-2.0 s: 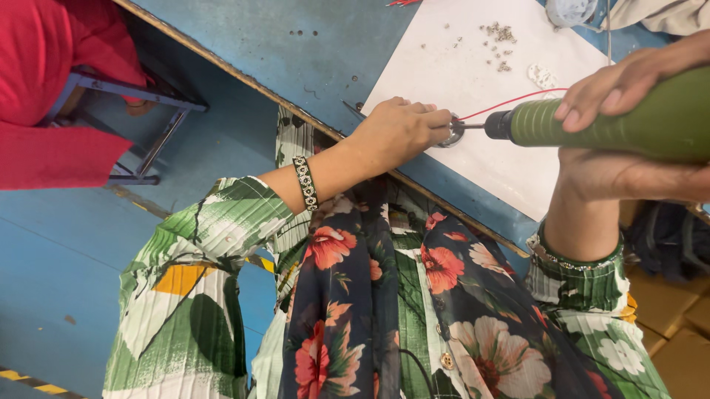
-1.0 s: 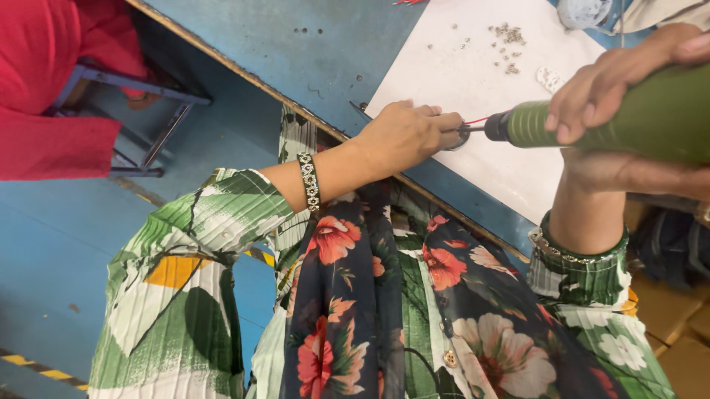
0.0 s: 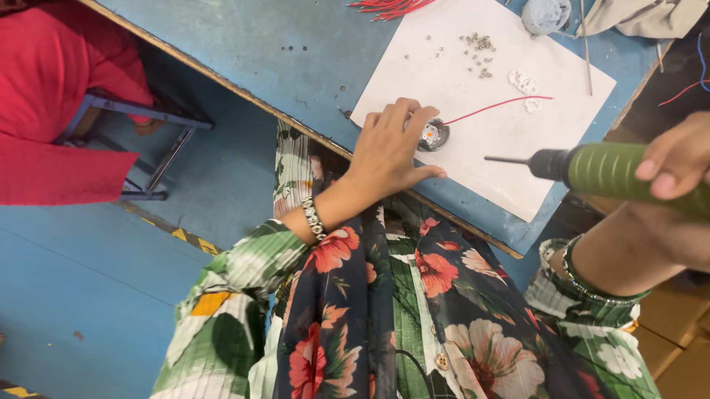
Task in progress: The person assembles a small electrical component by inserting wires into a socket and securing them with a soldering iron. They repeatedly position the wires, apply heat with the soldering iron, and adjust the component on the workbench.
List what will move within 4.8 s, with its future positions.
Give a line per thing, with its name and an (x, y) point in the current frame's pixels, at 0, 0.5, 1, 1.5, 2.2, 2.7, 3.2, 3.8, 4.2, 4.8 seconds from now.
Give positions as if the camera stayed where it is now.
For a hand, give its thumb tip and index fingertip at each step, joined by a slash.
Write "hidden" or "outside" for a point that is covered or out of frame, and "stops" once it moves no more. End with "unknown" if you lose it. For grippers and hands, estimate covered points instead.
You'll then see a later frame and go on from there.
green electric screwdriver: (632, 174) (638, 196) (674, 187) (610, 91) (611, 75) (597, 57) (602, 102) (605, 101) (597, 121) (588, 101)
round gray LED socket with red and black wires: (433, 135) (421, 129) (424, 124) (429, 119) (438, 116) (446, 119) (449, 126) (448, 124) (446, 132) (441, 128)
left hand: (439, 174)/(435, 112) (400, 121)/(428, 71) (434, 150)/(430, 90) (430, 143)/(437, 92) (440, 139)/(444, 91) (449, 142)/(452, 94) (455, 151)/(454, 102) (453, 148)/(453, 101) (451, 155)/(454, 108) (446, 150)/(449, 106)
right hand: outside/(697, 177) outside/(696, 204) outside/(702, 188) outside/(624, 63) outside/(630, 53) (706, 59)/(643, 12) outside/(641, 83) outside/(638, 85) outside/(626, 116) (689, 170)/(616, 48)

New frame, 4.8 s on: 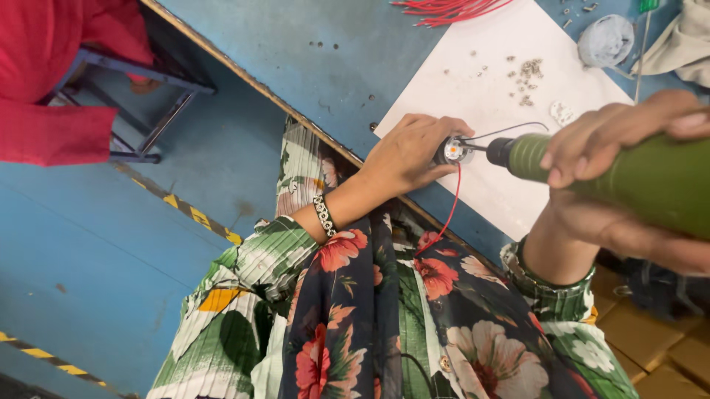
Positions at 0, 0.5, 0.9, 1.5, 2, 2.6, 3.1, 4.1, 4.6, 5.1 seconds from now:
green electric screwdriver: (621, 175) (704, 239) outside (680, 242) (672, 246) (674, 243) (667, 242) (703, 212) (690, 123) (690, 123)
round gray LED socket with red and black wires: (455, 150) (449, 147) (464, 166) (464, 199) (460, 203) (467, 209) (460, 221) (416, 148) (415, 144) (412, 164)
left hand: (456, 171)/(467, 128) (441, 170)/(460, 132) (463, 191)/(468, 146) (463, 226)/(471, 176) (458, 229)/(468, 183) (461, 237)/(474, 185) (467, 248)/(469, 198) (407, 178)/(419, 129) (421, 163)/(426, 132) (416, 158)/(411, 147)
right hand: outside/(665, 127) outside outside (696, 247)/outside (681, 233)/outside (674, 230)/outside (672, 230)/outside (679, 232)/(694, 216) (403, 168)/(429, 129) (400, 170)/(429, 144)

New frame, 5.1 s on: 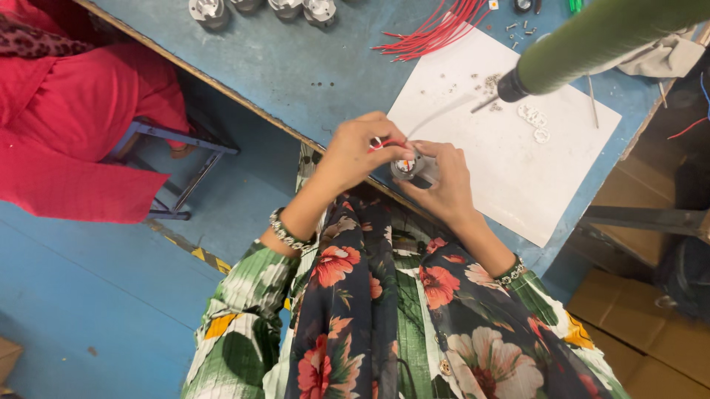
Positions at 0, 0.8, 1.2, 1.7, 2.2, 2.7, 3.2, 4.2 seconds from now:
round gray LED socket with red and black wires: (407, 165) (378, 180) (389, 167) (394, 165) (400, 161) (402, 162) (399, 164) (391, 165)
left hand: (408, 155)/(403, 147) (375, 163)/(376, 162) (375, 186)/(365, 180) (382, 175)/(377, 172) (392, 171)/(384, 165) (394, 173)/(389, 166) (389, 173)/(386, 166) (380, 175)/(378, 170)
right hand: (399, 177)/(421, 147) (375, 200)/(391, 161) (382, 183)/(404, 148) (388, 179)/(411, 146) (392, 176)/(417, 144) (394, 173)/(417, 148) (394, 173)/(409, 152) (394, 174)/(396, 151)

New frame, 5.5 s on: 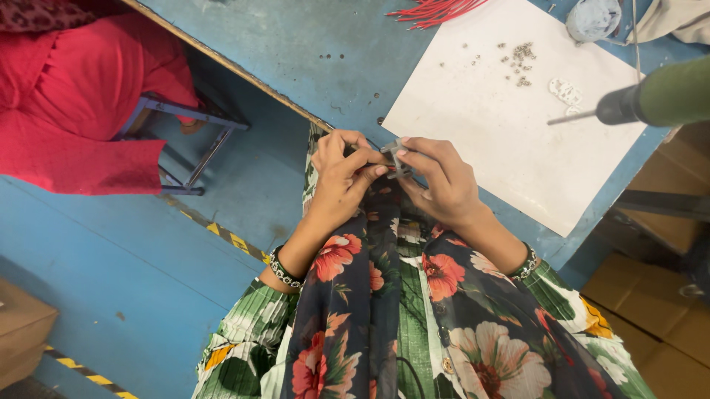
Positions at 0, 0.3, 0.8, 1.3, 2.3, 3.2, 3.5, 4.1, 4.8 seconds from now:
round gray LED socket with red and black wires: (397, 160) (392, 158) (390, 160) (394, 163) (437, 145) (434, 145) (436, 145) stops
left hand: (386, 170)/(383, 162) (381, 169)/(378, 161) (379, 170)/(378, 162) (386, 166)/(371, 162) (426, 153)/(441, 140) (429, 149)/(430, 141) (430, 144)/(429, 142) (434, 141)/(431, 138) (437, 144)/(438, 131)
right hand: (402, 169)/(403, 152) (397, 165)/(398, 151) (392, 169)/(394, 153) (387, 176)/(398, 149) (451, 153)/(451, 138) (452, 148)/(452, 140) (450, 148)/(451, 139) (450, 146)/(450, 139) (449, 142)/(449, 134)

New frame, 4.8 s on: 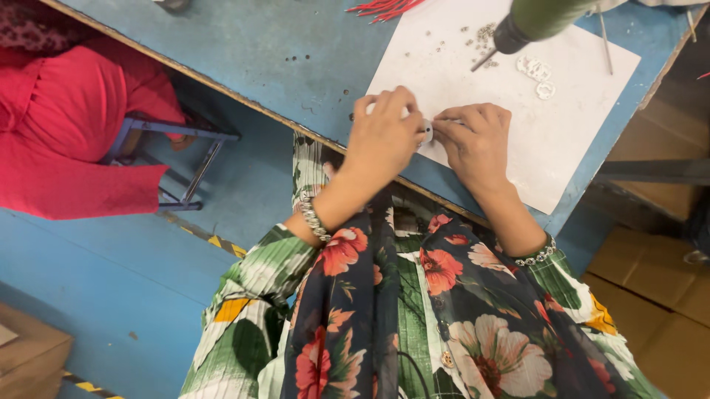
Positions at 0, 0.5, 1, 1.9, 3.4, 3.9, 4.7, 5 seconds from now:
round gray LED socket with red and black wires: (424, 133) (415, 136) (422, 141) (415, 135) (383, 162) (405, 186) (403, 201) (409, 205)
left hand: (422, 137)/(421, 124) (403, 134)/(406, 123) (420, 149)/(416, 140) (420, 142)/(418, 116) (400, 181)/(391, 135) (418, 209)/(424, 163) (416, 226)/(418, 181) (418, 229)/(419, 188)
right hand: (436, 133)/(434, 125) (435, 135)/(433, 127) (434, 135)/(430, 127) (434, 132)/(431, 126) (519, 167)/(512, 178) (498, 177)/(488, 168) (495, 198)/(501, 195) (492, 192)/(501, 186)

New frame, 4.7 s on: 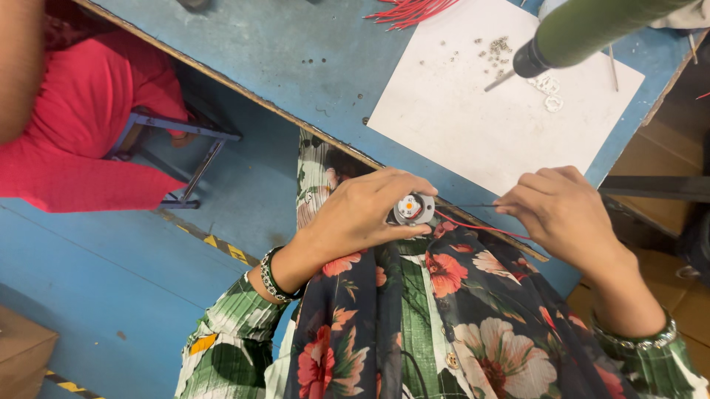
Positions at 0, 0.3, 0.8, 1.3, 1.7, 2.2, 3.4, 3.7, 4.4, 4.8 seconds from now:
round gray LED socket with red and black wires: (413, 208) (418, 213) (420, 213) (422, 214) (418, 198) (419, 205) (422, 192) (420, 190) (419, 200) (416, 204)
left hand: (426, 234)/(430, 190) (428, 237)/(432, 197) (429, 240)/(436, 194) (430, 236)/(430, 197) (424, 219)/(432, 175) (415, 199)/(412, 186) (422, 190)/(418, 173) (418, 188)/(422, 167) (417, 198)/(425, 178) (414, 202)/(421, 178)
right hand: (501, 209)/(507, 206) (499, 203)/(507, 198) (462, 212)/(453, 203) (453, 222)/(439, 197) (437, 196)/(427, 180) (432, 206)/(425, 186) (456, 186)/(460, 168) (452, 183)/(460, 167) (458, 177)/(450, 179) (453, 171)/(454, 161)

